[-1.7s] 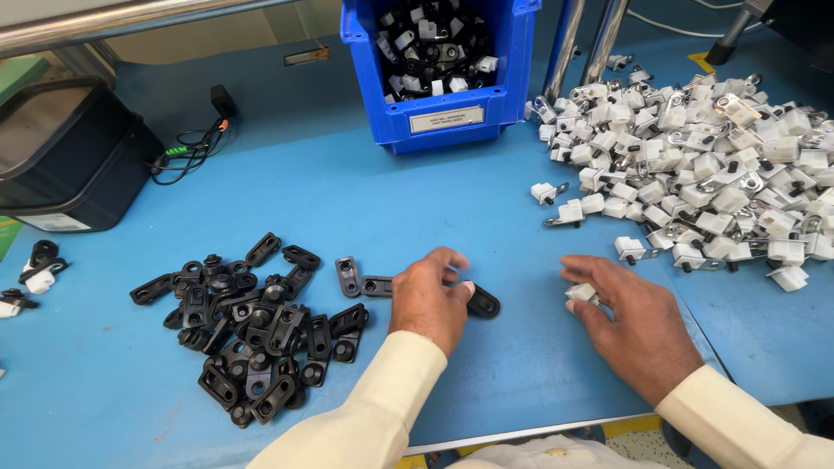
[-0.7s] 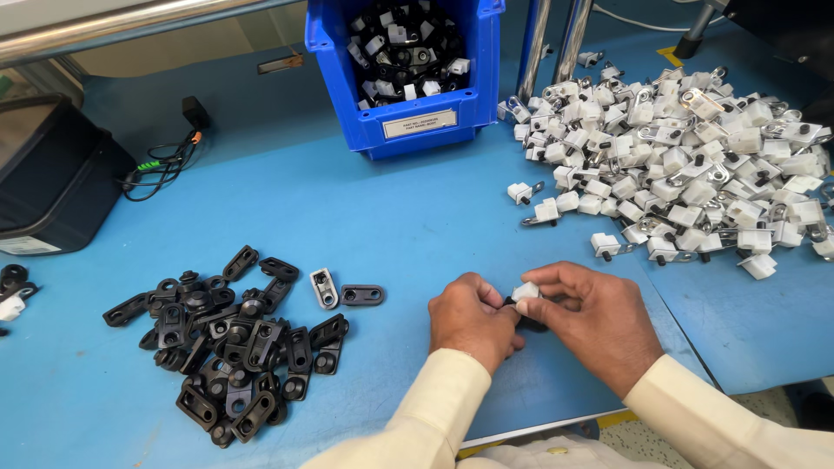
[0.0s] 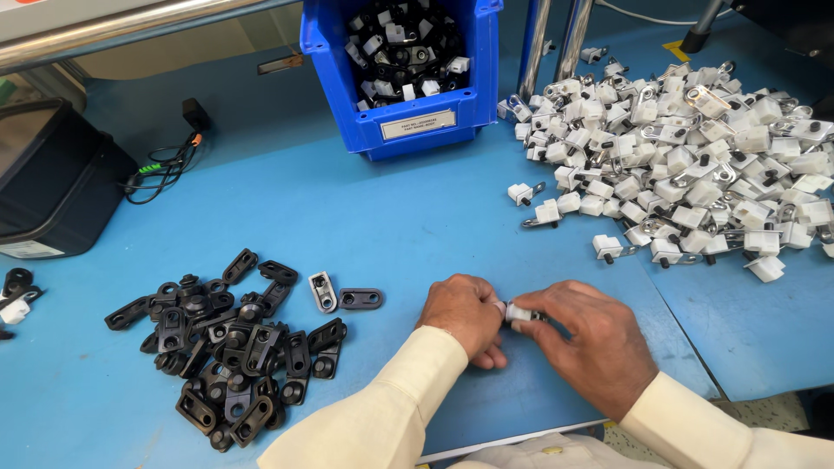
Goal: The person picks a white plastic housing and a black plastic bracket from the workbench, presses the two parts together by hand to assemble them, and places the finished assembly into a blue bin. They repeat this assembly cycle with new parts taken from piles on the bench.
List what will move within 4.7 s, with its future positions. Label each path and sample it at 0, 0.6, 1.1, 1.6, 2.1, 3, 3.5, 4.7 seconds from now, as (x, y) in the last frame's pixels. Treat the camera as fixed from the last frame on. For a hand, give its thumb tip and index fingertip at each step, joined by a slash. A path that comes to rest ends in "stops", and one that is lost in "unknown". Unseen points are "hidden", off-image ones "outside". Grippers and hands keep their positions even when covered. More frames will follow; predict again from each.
black plastic bracket: (524, 320) (519, 325) (507, 306) (514, 320) (510, 310) (506, 307) (497, 302) (491, 297)
white plastic housing with metal tab: (517, 313) (515, 306) (515, 299) (513, 303) (516, 299) (497, 304) (504, 299) (492, 295)
left hand: (498, 302)/(504, 319) (500, 305)/(494, 309) (538, 320)/(501, 333) (498, 307)/(503, 323) (525, 306)/(511, 331) (505, 320)/(486, 309) (511, 313)/(498, 297) (499, 309)/(491, 285)
right hand: (523, 326)/(520, 301) (510, 317)/(510, 290) (516, 299)/(508, 285) (513, 308)/(508, 285) (517, 297)/(514, 300) (510, 273)/(524, 311) (511, 283)/(523, 324) (513, 289)/(510, 314)

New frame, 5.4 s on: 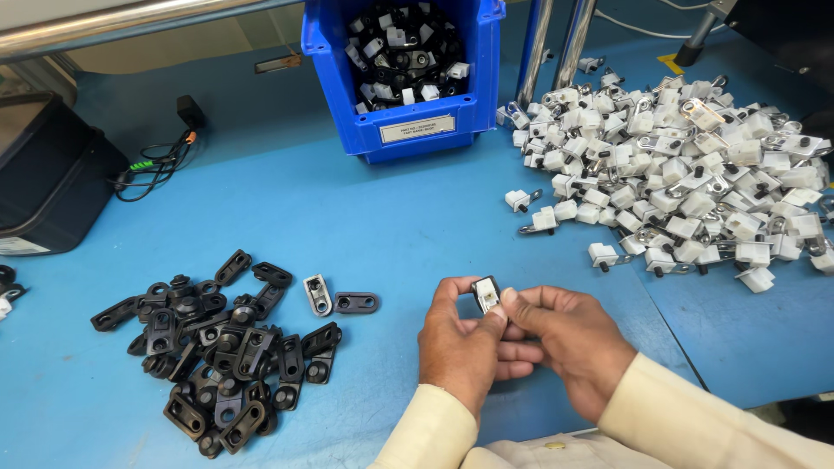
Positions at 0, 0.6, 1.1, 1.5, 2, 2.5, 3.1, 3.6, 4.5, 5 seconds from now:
black plastic bracket: (485, 294) (491, 312) (505, 297) (515, 298) (502, 297) (512, 294) (513, 296) (511, 297) (508, 300) (512, 315)
white plastic housing with metal tab: (486, 294) (499, 315) (502, 290) (515, 296) (505, 296) (516, 296) (519, 294) (516, 294) (512, 298) (517, 314)
left hand: (497, 310)/(484, 285) (503, 314)/(484, 304) (486, 281)/(500, 299) (505, 285)/(516, 306) (501, 294)/(499, 312) (507, 297)/(520, 315) (509, 301)/(514, 307) (519, 302)/(514, 304) (513, 304)/(510, 310) (521, 317)/(514, 319)
right hand: (509, 293)/(506, 317) (511, 308)/(512, 317) (536, 273)/(529, 302) (528, 285)/(514, 310) (531, 301)/(515, 320) (529, 293)/(527, 307) (540, 282)/(529, 300) (535, 273)/(531, 299) (529, 281)/(524, 300) (526, 281)/(524, 304)

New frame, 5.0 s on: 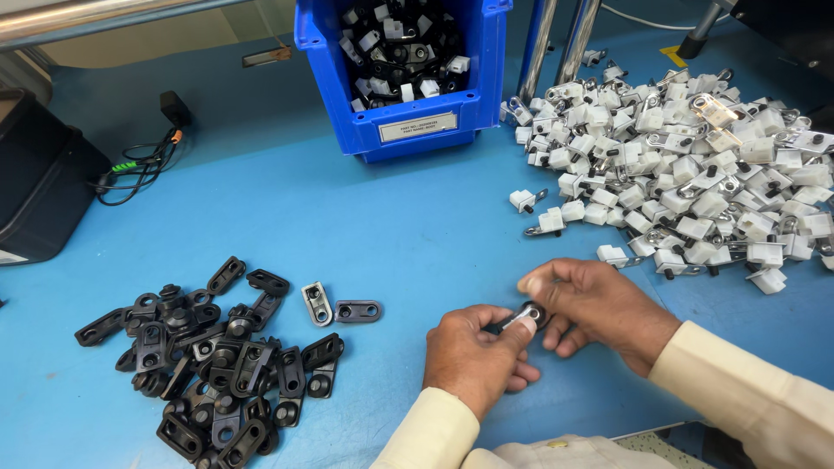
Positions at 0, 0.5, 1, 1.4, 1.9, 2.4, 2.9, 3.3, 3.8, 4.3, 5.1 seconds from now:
white plastic housing with metal tab: (524, 318) (523, 316) (522, 316) (520, 312) (509, 316) (436, 118) hidden hidden hidden hidden hidden
black plastic bracket: (357, 311) (357, 311) (357, 311) (357, 311) (357, 311) (357, 311) (363, 314) (430, 314) (425, 311) (424, 311) (494, 322)
white plastic housing with metal tab: (525, 201) (525, 201) (525, 201) (525, 201) (525, 201) (525, 201) (525, 201) (523, 198) (503, 229) (507, 270) (493, 304)
left hand: (529, 322)/(521, 323) (530, 323)/(520, 324) (518, 314)/(521, 326) (529, 326)/(505, 302) (505, 334)/(497, 320) (465, 364)/(464, 347) (354, 313)/(354, 297) (413, 308)/(428, 290) (413, 303)/(415, 286) (413, 309)/(400, 300) (473, 318)/(464, 332)
right hand: (532, 284)/(530, 307) (540, 288)/(528, 302) (537, 320)/(522, 302) (538, 314)/(521, 296) (525, 314)/(515, 307) (439, 120)/(435, 108) (507, 289)/(498, 284) (530, 195)/(529, 190) (504, 238)/(504, 218) (502, 274)/(503, 252) (492, 316)/(493, 287)

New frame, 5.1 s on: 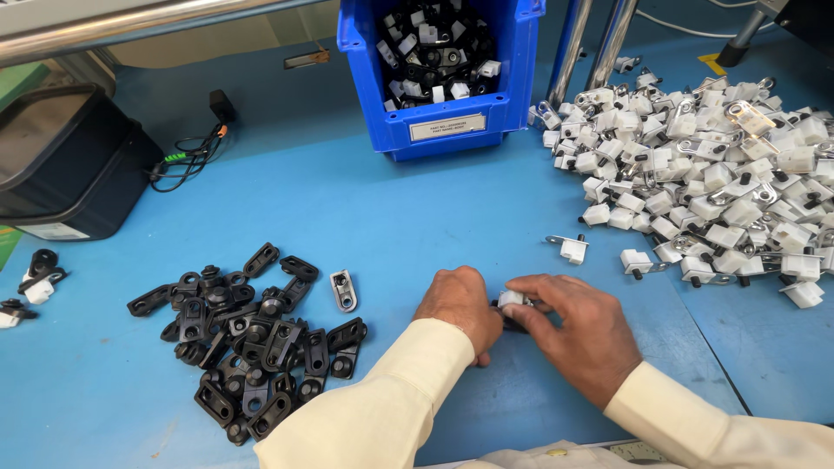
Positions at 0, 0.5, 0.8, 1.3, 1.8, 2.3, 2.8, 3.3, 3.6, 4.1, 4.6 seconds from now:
black plastic bracket: (512, 320) (511, 319) (507, 317) (500, 304) (505, 315) (503, 308) (509, 308) (487, 303) (507, 308) (489, 309) (492, 294)
white plastic housing with metal tab: (512, 301) (507, 309) (503, 304) (505, 293) (503, 296) (504, 291) (509, 301) (485, 299) (496, 296) (486, 308) (491, 294)
left hand: (492, 314)/(483, 329) (485, 299)/(489, 317) (487, 294)/(483, 304) (525, 310)/(493, 330) (489, 301)/(495, 319) (520, 301)/(501, 327) (506, 298)/(510, 317) (498, 308)/(487, 311) (507, 308)/(492, 287) (500, 318)/(485, 299) (502, 308)/(487, 287)
right hand: (511, 314)/(513, 286) (511, 323)/(508, 300) (505, 318)/(501, 288) (515, 294)/(501, 282) (507, 300)/(502, 281) (503, 291)/(503, 293) (499, 281)/(511, 292) (498, 276)/(513, 308) (502, 281)/(520, 311) (510, 318)/(504, 307) (509, 292)/(510, 314)

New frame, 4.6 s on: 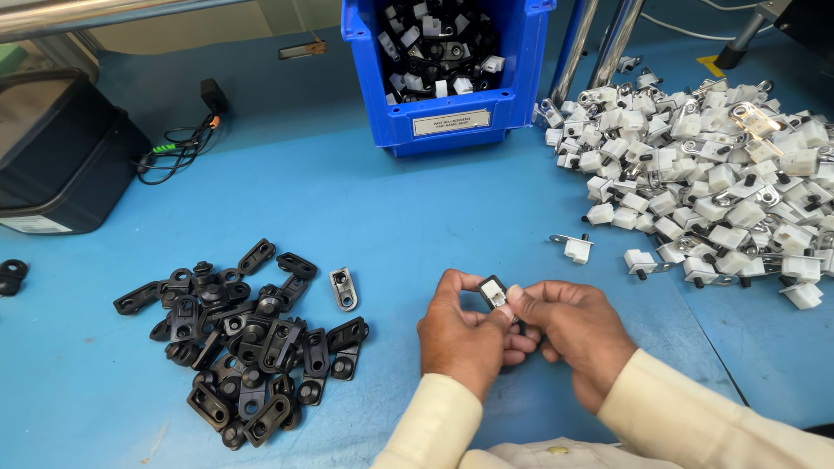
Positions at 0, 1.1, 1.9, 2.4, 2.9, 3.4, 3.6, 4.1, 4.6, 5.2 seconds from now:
black plastic bracket: (494, 293) (503, 288) (502, 288) (503, 296) (512, 309) stops
white plastic housing with metal tab: (494, 293) (503, 282) (506, 286) (507, 293) (518, 308) stops
left hand: (505, 307)/(490, 286) (495, 282)/(506, 296) (513, 292)/(517, 293) (516, 302)/(518, 305) (527, 319)/(517, 320) (530, 319)/(517, 322) (529, 317)/(520, 323) (529, 315)/(523, 325) stops
right hand: (511, 291)/(512, 313) (525, 270)/(523, 296) (519, 268)/(519, 298) (527, 260)/(520, 301) (524, 268)/(521, 294) (514, 280)/(514, 296) (524, 257)/(520, 282) (513, 280)/(513, 294) (526, 293)/(526, 279) (523, 282)/(527, 297)

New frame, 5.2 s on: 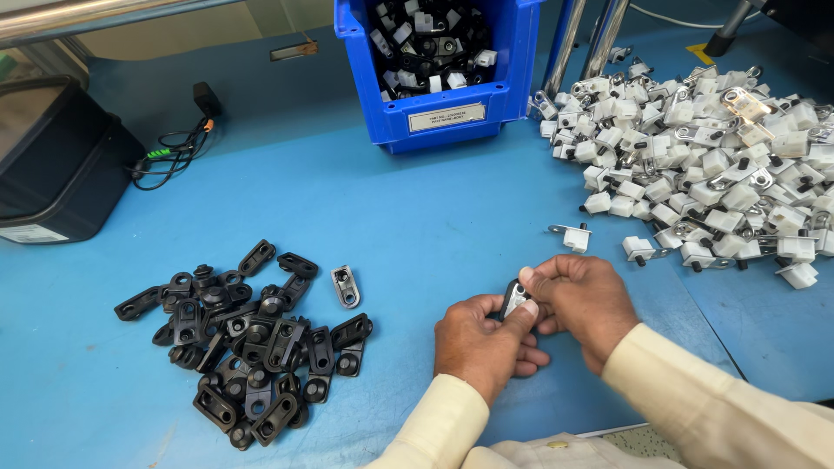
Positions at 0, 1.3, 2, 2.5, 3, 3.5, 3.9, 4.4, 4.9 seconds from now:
black plastic bracket: (512, 298) (512, 331) hidden hidden hidden hidden hidden hidden hidden
white plastic housing with metal tab: (517, 298) (506, 328) hidden hidden hidden hidden hidden hidden hidden
glossy black plastic bracket: (345, 287) (345, 287) (374, 270) (392, 260) (464, 296) (466, 297) (466, 301) (494, 298) (488, 296)
white plastic housing with metal tab: (573, 237) (573, 237) (573, 237) (544, 251) (531, 247) (498, 250) (487, 264) (502, 272) (492, 275)
left hand: (531, 305)/(530, 313) (511, 342)/(492, 320) (348, 258)/(340, 253) (412, 263)/(387, 257) (464, 287)/(452, 286) (463, 288)/(459, 281) (457, 290)/(445, 289) (483, 289)/(467, 294) (464, 285)/(468, 291)
right hand: (524, 274)/(528, 288) (521, 318)/(515, 318) (554, 270)/(539, 257) (562, 258)/(554, 233) (537, 264)/(523, 238) (492, 261)/(491, 237) (485, 268)/(490, 246) (499, 281)/(503, 264) (489, 287)/(491, 261)

